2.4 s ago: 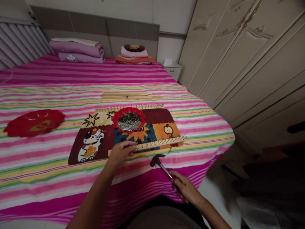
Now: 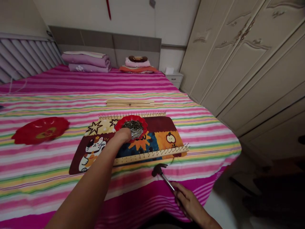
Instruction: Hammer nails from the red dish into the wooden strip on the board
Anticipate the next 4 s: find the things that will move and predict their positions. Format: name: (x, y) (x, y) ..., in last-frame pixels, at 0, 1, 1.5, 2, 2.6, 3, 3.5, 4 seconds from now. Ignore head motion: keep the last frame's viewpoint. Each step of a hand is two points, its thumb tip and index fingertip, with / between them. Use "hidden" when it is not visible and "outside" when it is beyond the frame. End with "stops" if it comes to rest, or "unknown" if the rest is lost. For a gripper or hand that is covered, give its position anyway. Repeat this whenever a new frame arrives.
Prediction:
claw hammer: (171, 186) (171, 186) (168, 181) (157, 168) (170, 187) stops
small metal nail: hidden hidden hidden hidden hidden hidden (123, 148) (125, 155)
left hand: (133, 135)/(131, 136) (135, 153)/(134, 153) (135, 155)/(136, 154) (135, 155)/(136, 156) (131, 137)/(132, 137) (132, 134)/(132, 135) (122, 146)/(118, 148) (121, 155)/(122, 154)
right hand: (174, 189)/(169, 184) (175, 190)/(169, 183) (172, 188)/(165, 178) (162, 176)/(154, 165) (174, 190)/(168, 186) stops

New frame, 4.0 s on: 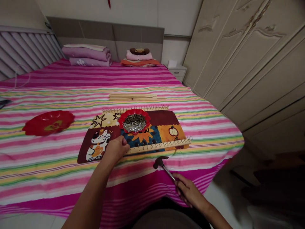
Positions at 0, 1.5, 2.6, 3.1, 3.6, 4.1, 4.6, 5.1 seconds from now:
small metal nail: (129, 147) (140, 148) (137, 148) hidden hidden hidden hidden hidden
small metal nail: hidden hidden hidden hidden hidden (125, 125) (125, 125) (134, 146)
left hand: (125, 146)/(126, 146) (139, 149)/(139, 149) (135, 148)/(136, 146) (132, 129)/(132, 129) (129, 127)/(129, 128) (127, 124)/(124, 124) (128, 127)/(125, 127) (134, 145)/(133, 146)

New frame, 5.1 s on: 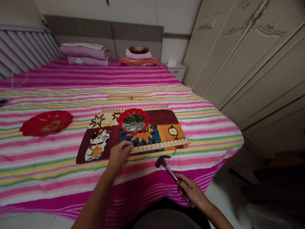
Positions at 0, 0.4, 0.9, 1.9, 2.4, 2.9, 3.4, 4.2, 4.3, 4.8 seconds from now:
claw hammer: (174, 177) (167, 175) (154, 159) (171, 177) stops
small metal nail: hidden hidden hidden hidden (126, 129) (131, 143) hidden hidden hidden hidden
left hand: (134, 145)/(133, 146) (133, 148)/(134, 148) (133, 148)/(134, 150) (131, 125)/(132, 126) (127, 130)/(126, 127) (130, 144)/(130, 144) (136, 145)/(133, 144) (134, 146)/(134, 145) (131, 145)/(132, 144) (118, 143)/(119, 140)
right hand: (178, 178)/(173, 175) (171, 180)/(165, 174) (158, 164)/(150, 155) (176, 179)/(170, 177) stops

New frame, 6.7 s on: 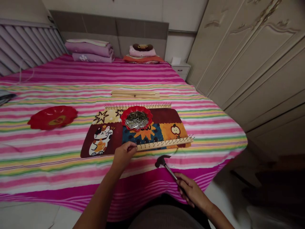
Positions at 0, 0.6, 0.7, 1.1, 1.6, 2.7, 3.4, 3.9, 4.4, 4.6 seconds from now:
claw hammer: (174, 176) (157, 157) (157, 156) (166, 170) (174, 174) stops
small metal nail: hidden hidden hidden hidden hidden hidden (128, 118) (127, 120) (126, 142) (128, 144)
left hand: (136, 148)/(137, 148) (137, 149)/(138, 150) (136, 149)/(138, 150) (137, 149)/(138, 149) (137, 149)/(138, 149) (140, 123)/(140, 124) (128, 119)/(129, 117) (127, 122)/(127, 119) (126, 143)/(126, 142) (129, 143)/(129, 144)
right hand: (177, 179)/(173, 175) (162, 165)/(155, 153) (161, 163)/(154, 153) (172, 179)/(164, 167) (177, 176)/(172, 173) stops

